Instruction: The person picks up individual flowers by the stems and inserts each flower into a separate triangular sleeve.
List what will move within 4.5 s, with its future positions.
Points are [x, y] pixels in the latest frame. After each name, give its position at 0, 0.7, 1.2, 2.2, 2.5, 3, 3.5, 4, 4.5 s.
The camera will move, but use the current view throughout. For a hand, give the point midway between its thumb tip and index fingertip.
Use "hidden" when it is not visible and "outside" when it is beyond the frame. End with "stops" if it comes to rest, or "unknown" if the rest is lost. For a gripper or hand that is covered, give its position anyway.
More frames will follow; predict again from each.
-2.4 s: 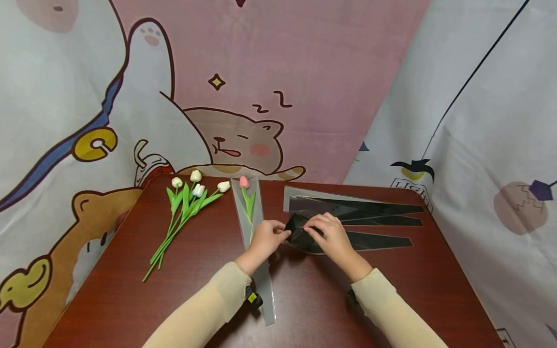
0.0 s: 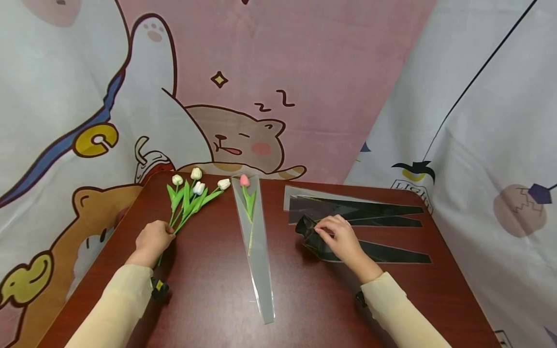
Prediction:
black triangular flower sleeve: [360, 250] [360, 250] [359, 251] [347, 253] [346, 253] [341, 252] stops
white tulip with green stem: [193, 209] [190, 193] [192, 166] [191, 184] [207, 186] [222, 187] [232, 188] stops
left hand: [173, 237] [176, 220] [194, 207] [245, 206] [259, 209] [270, 215] [275, 217] [274, 213] [269, 211]
right hand: [318, 231] [317, 230] [315, 230] [302, 228] [300, 228] [294, 227] stops

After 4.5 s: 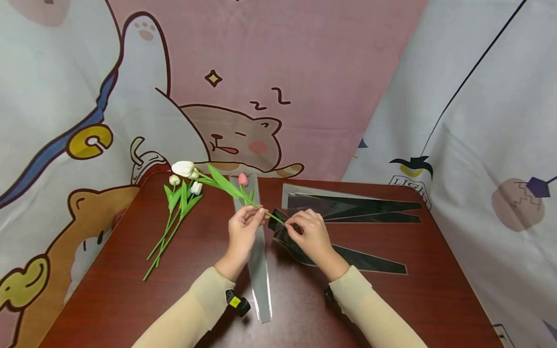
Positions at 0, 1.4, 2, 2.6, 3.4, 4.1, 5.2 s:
black triangular flower sleeve: [336, 253] [337, 254] [332, 246] [331, 250] [331, 251] [329, 238] [330, 241]
white tulip with green stem: [231, 190] [232, 196] [238, 202] [244, 204] [244, 206] [256, 221] [265, 220]
left hand: [266, 210] [264, 206] [268, 212] [271, 215] [270, 213] [276, 221] [259, 218]

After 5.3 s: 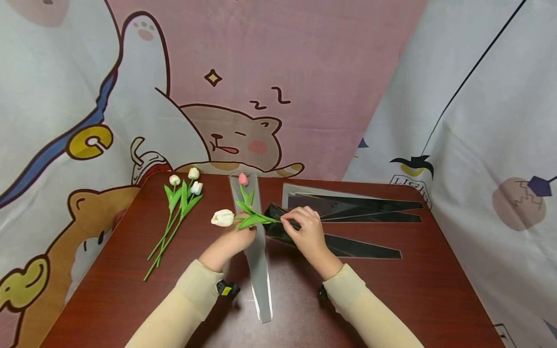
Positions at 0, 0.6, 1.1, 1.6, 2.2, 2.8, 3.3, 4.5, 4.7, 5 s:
white tulip with green stem: [266, 218] [270, 212] [274, 216] [280, 217] [286, 220] [289, 220] [287, 220] stops
right hand: [284, 220] [285, 219] [285, 218] [284, 215] [288, 214] [291, 213] [287, 212] [287, 209] [287, 208] [283, 208]

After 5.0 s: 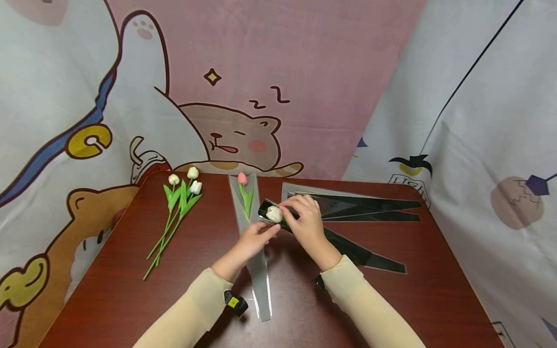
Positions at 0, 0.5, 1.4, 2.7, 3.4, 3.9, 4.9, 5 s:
black triangular flower sleeve: [329, 240] [313, 231] [293, 217] [238, 240] stops
white tulip with green stem: [285, 223] [295, 220] [281, 196] [228, 209] stops
left hand: [281, 230] [279, 221] [277, 212] [219, 219] [219, 219] [219, 219] [247, 220] [260, 221]
right hand: [282, 207] [299, 201] [307, 216] [243, 223] [244, 226] [244, 225] [325, 222] [328, 220]

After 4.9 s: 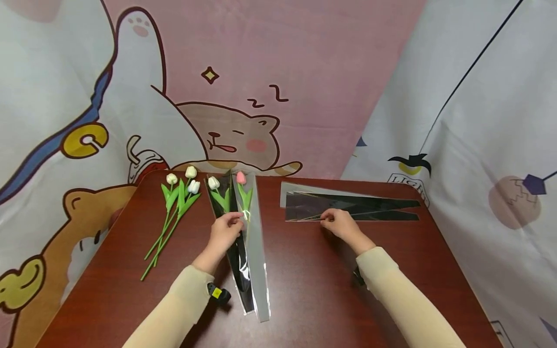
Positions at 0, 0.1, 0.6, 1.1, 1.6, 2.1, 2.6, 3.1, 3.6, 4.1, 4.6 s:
black triangular flower sleeve: [347, 203] [347, 203] [347, 203] [348, 203] [350, 209] [354, 225] [351, 229] [346, 236] [341, 239] stops
left hand: [245, 220] [258, 221] [293, 215] [300, 210] [294, 212] [298, 216] [293, 218] [286, 224] stops
right hand: [323, 221] [327, 219] [322, 208] [313, 206] [313, 211] [308, 222] [303, 221] [294, 227] [290, 230] [289, 228] [289, 225]

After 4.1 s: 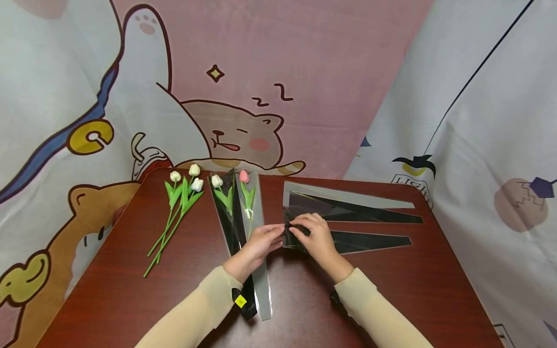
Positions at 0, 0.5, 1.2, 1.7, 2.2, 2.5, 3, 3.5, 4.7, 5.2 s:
black triangular flower sleeve: [345, 241] [345, 239] [343, 238] [342, 238] [343, 243] [344, 244] [344, 247] [344, 249] [360, 256] [361, 256]
left hand: [287, 229] [288, 226] [286, 227] [285, 228] [283, 228] [281, 227] [276, 232] [276, 226] [169, 224] [164, 235]
right hand: [292, 228] [292, 225] [291, 224] [291, 226] [290, 226] [291, 226] [291, 225] [291, 227] [307, 227] [309, 227]

